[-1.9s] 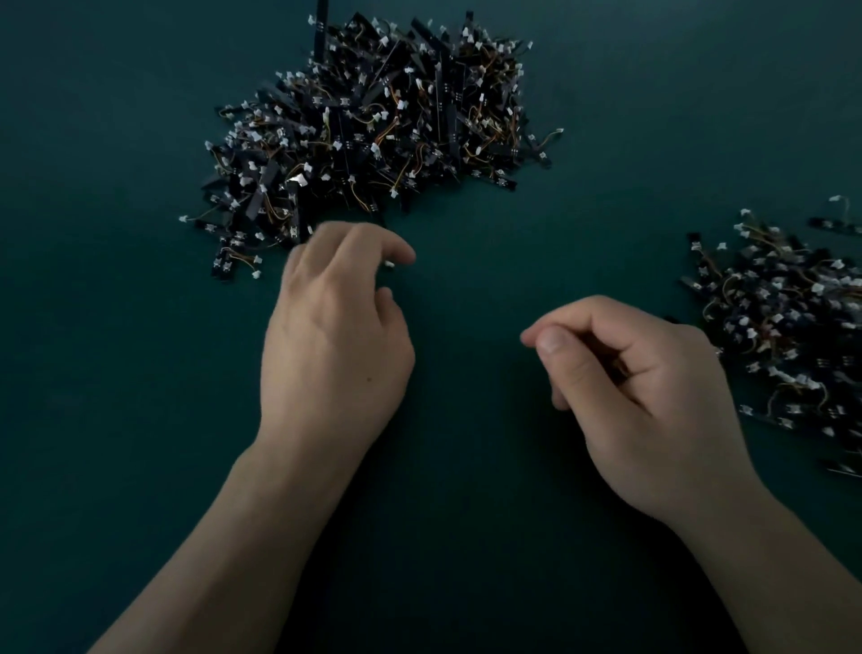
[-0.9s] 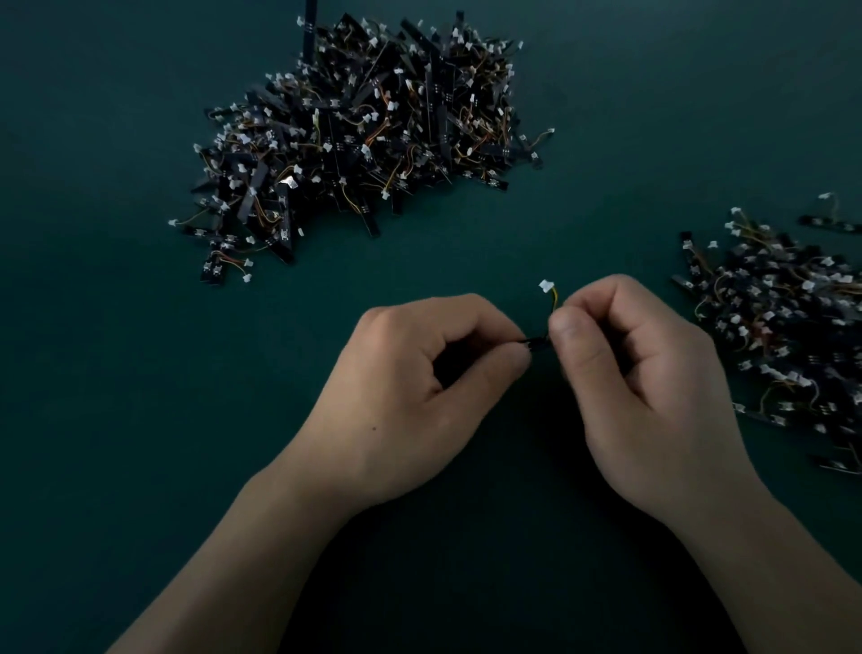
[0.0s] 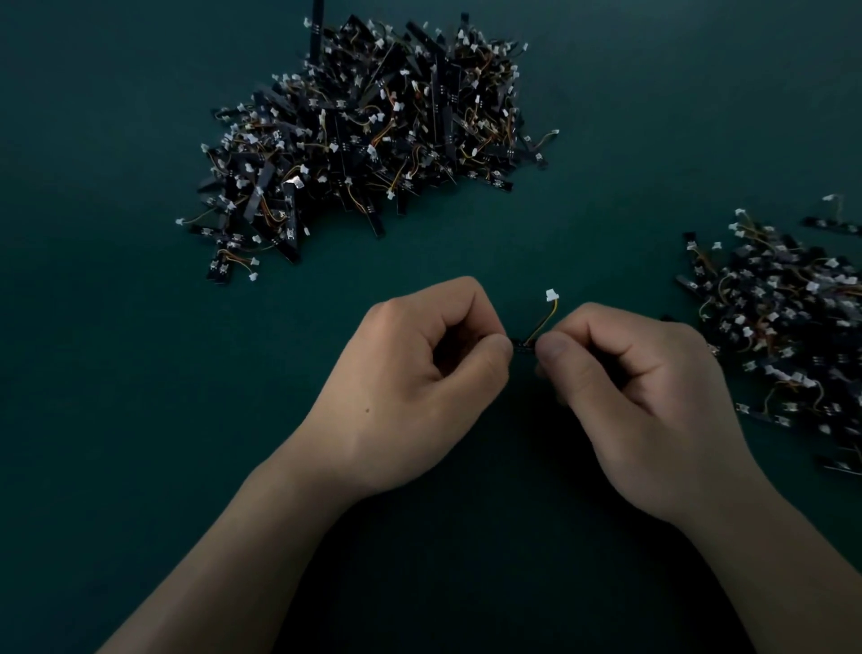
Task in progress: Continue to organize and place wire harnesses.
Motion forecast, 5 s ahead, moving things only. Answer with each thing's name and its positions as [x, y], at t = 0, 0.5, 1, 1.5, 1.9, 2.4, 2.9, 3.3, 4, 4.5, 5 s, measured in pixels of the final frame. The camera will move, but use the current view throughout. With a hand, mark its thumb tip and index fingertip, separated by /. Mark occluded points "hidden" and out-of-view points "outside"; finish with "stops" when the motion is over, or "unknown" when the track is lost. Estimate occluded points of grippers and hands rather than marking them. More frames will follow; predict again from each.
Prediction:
black strip wire harness with white plug: [525, 345] [526, 350] [526, 352] [524, 348] [522, 346] [530, 362] hidden hidden hidden hidden hidden
black strip wire harness with white plug: hidden hidden hidden hidden hidden hidden hidden [413, 273] [447, 275] [522, 331] [528, 312]
left hand: [499, 342]/[490, 368] [501, 346]/[492, 372] [501, 349]/[487, 376] [499, 340]/[488, 369] [496, 344]/[486, 369] [497, 335]/[513, 347] [395, 289]/[339, 224] [388, 301]/[410, 254] [393, 293]/[437, 264] [485, 333]/[532, 309] [377, 268]/[365, 199]
right hand: [551, 336]/[553, 390] [547, 344]/[559, 395] [549, 345]/[559, 397] [548, 342]/[553, 391] [548, 345]/[556, 396] [546, 366]/[604, 433] [555, 332]/[501, 334] [557, 328]/[504, 331] [534, 335]/[495, 342] [546, 313]/[525, 296] [546, 316]/[541, 307]

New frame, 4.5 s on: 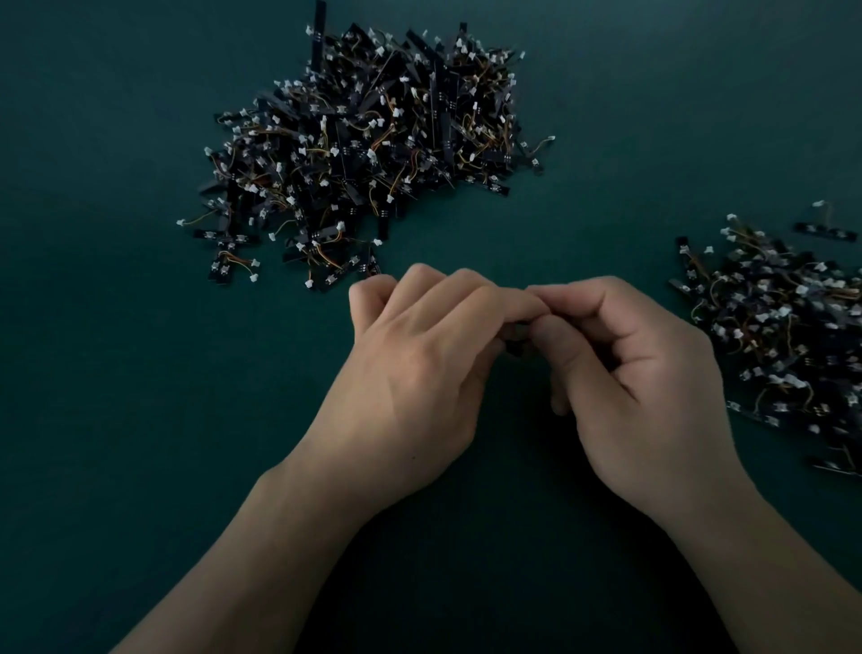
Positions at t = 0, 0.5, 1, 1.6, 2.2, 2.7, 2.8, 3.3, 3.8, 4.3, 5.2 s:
black strip wire harness with white plug: [517, 332] [523, 312] [513, 325] [517, 347] [517, 345] [570, 305] [764, 238] hidden hidden hidden hidden
black strip wire harness with white plug: hidden hidden [375, 276] [375, 276] [375, 276] [415, 275] [424, 275] [472, 274] [548, 332] [547, 317] [521, 336]
left hand: [481, 333]/[528, 310] [376, 269]/[365, 201] [495, 328]/[486, 363] [485, 331]/[434, 384] [483, 329]/[440, 383] [460, 297]/[457, 322] [427, 295]/[418, 280] [496, 325]/[452, 205] [518, 358]/[522, 283] [501, 322]/[513, 302] [488, 332]/[484, 367]
right hand: [541, 313]/[521, 297] [541, 316]/[536, 308] [536, 324]/[525, 371] [542, 338]/[534, 383] [539, 341]/[538, 388] [584, 331]/[578, 405] [611, 308]/[584, 287] [555, 317]/[528, 305] [581, 307]/[555, 329] [589, 315]/[559, 361] [547, 334]/[551, 391]

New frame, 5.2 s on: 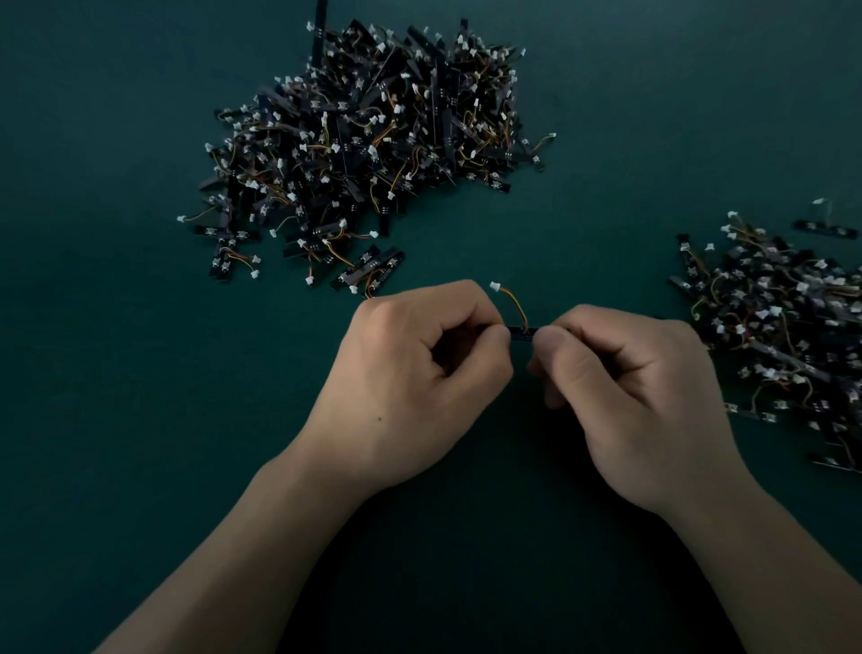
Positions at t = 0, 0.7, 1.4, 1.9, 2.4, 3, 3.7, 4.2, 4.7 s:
black strip wire harness with white plug: [523, 332] [525, 352] hidden hidden hidden hidden hidden hidden hidden
black strip wire harness with white plug: [385, 271] [385, 271] [408, 287] [441, 303] [500, 285] [530, 272] [528, 277] [521, 289] [514, 299]
left hand: [489, 328]/[485, 363] [488, 332]/[490, 365] [380, 301]/[383, 226] [422, 314]/[447, 264] [478, 297]/[510, 254] [513, 295]/[524, 254] [500, 266]/[514, 295] [483, 283]/[492, 314] [483, 288]/[493, 319]
right hand: [548, 330]/[552, 387] [542, 359]/[571, 420] [533, 333]/[508, 326] [522, 333]/[500, 326] [503, 297]/[509, 305] [566, 249]/[564, 304] [557, 268]/[541, 319] [541, 281]/[531, 330] [525, 289]/[538, 343]

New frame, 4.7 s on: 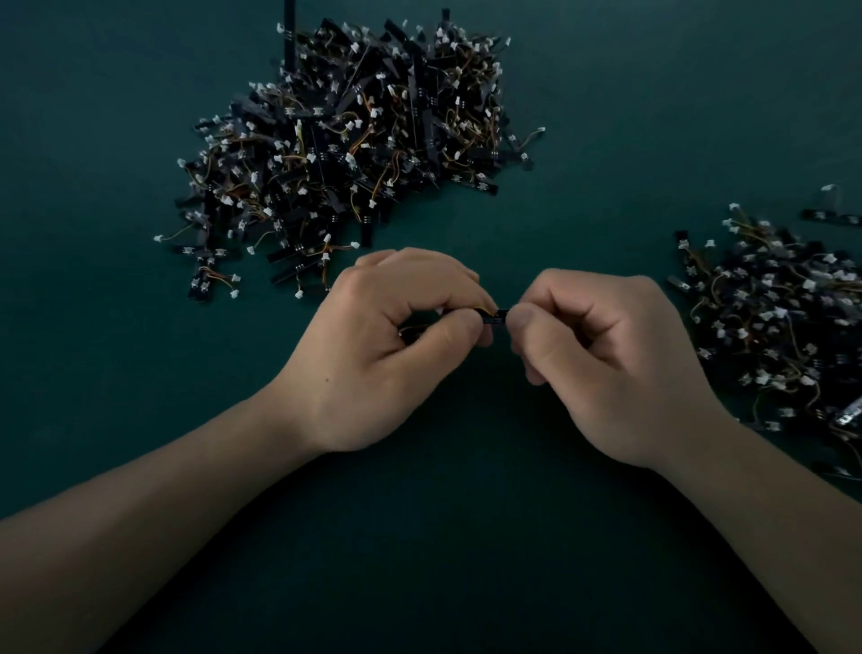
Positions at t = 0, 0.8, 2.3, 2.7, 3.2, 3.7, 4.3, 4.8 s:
black strip wire harness with white plug: hidden hidden [461, 359] [473, 327] [483, 323] [494, 315] [494, 330] [499, 328]
left hand: [464, 305]/[479, 335] [451, 319]/[460, 353] [440, 333]/[437, 340] [442, 312]/[448, 320] [443, 315]/[457, 314] [464, 319]/[454, 369] [467, 326]/[441, 376] [469, 318]/[448, 369]
right hand: [510, 304]/[525, 359] [502, 320]/[519, 372] [475, 344]/[480, 346] [497, 308]/[508, 345] [514, 296]/[521, 339] [525, 288]/[514, 346] [507, 315]/[519, 366] [514, 323]/[529, 380]

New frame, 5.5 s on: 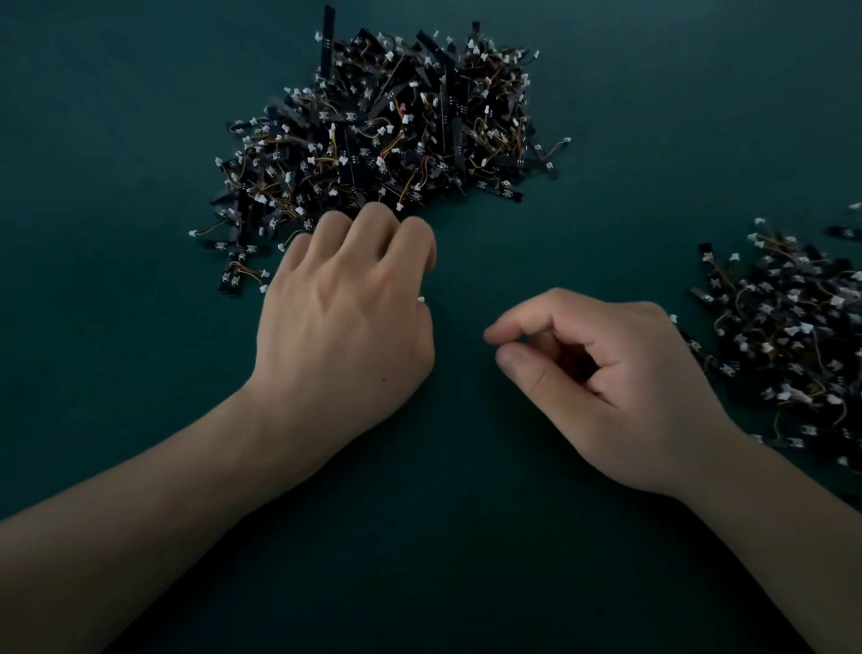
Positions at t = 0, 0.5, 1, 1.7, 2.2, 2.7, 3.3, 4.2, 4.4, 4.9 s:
black strip wire harness with white plug: hidden [487, 313] [506, 315] [502, 289] [528, 319] [516, 340] [521, 341] [516, 349] [506, 355] [759, 232]
left hand: [391, 293]/[408, 269] [437, 309]/[482, 276] [445, 307]/[474, 235] [465, 283]/[462, 284] [503, 317]/[507, 360] [500, 341]/[470, 387] [502, 335]/[492, 381] [487, 340]/[471, 382] [482, 335]/[470, 376] [419, 282]/[447, 237]
right hand: [506, 348]/[492, 342] [535, 310]/[527, 299] [524, 321]/[527, 319] [556, 290]/[554, 345] [564, 313]/[581, 369] [538, 322]/[575, 379] [545, 324]/[569, 378] [534, 340]/[579, 394] [518, 354]/[586, 403] [612, 293]/[566, 274]

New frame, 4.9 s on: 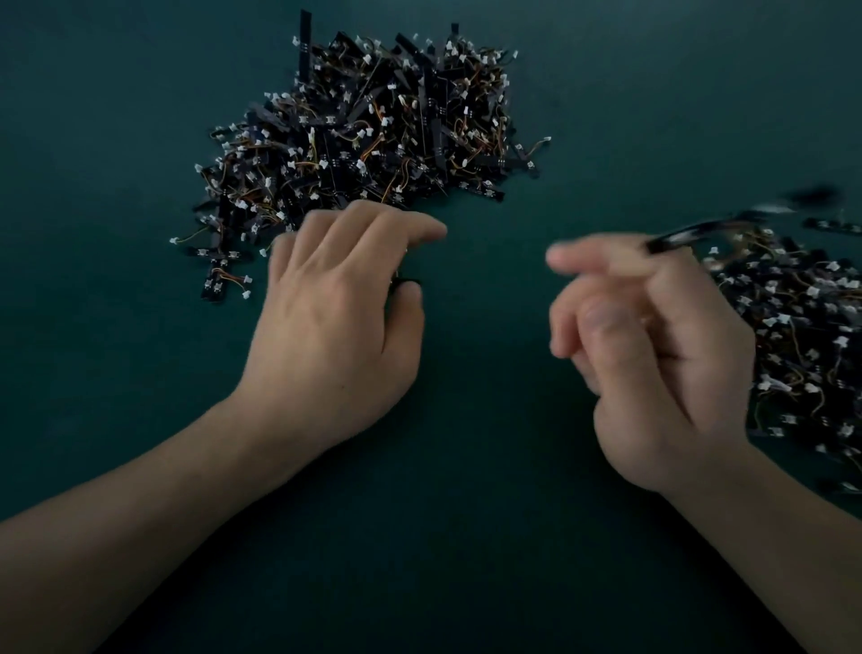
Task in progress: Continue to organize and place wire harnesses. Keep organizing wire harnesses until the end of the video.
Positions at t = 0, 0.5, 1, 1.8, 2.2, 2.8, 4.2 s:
black strip wire harness with white plug: [405, 282] [448, 295] [500, 312] [494, 331] [494, 335] [494, 329] hidden
left hand: [401, 283]/[428, 238] [459, 282]/[466, 286] [465, 320]/[470, 315] [464, 318]/[442, 361] [469, 320]/[440, 368] [465, 316]/[435, 365] [389, 261]/[393, 259]
right hand: [588, 290]/[543, 272] [499, 316]/[491, 342] [535, 307]/[541, 367] [517, 313]/[527, 374] [516, 319]/[529, 382] [504, 333]/[525, 382] [490, 340]/[460, 346]

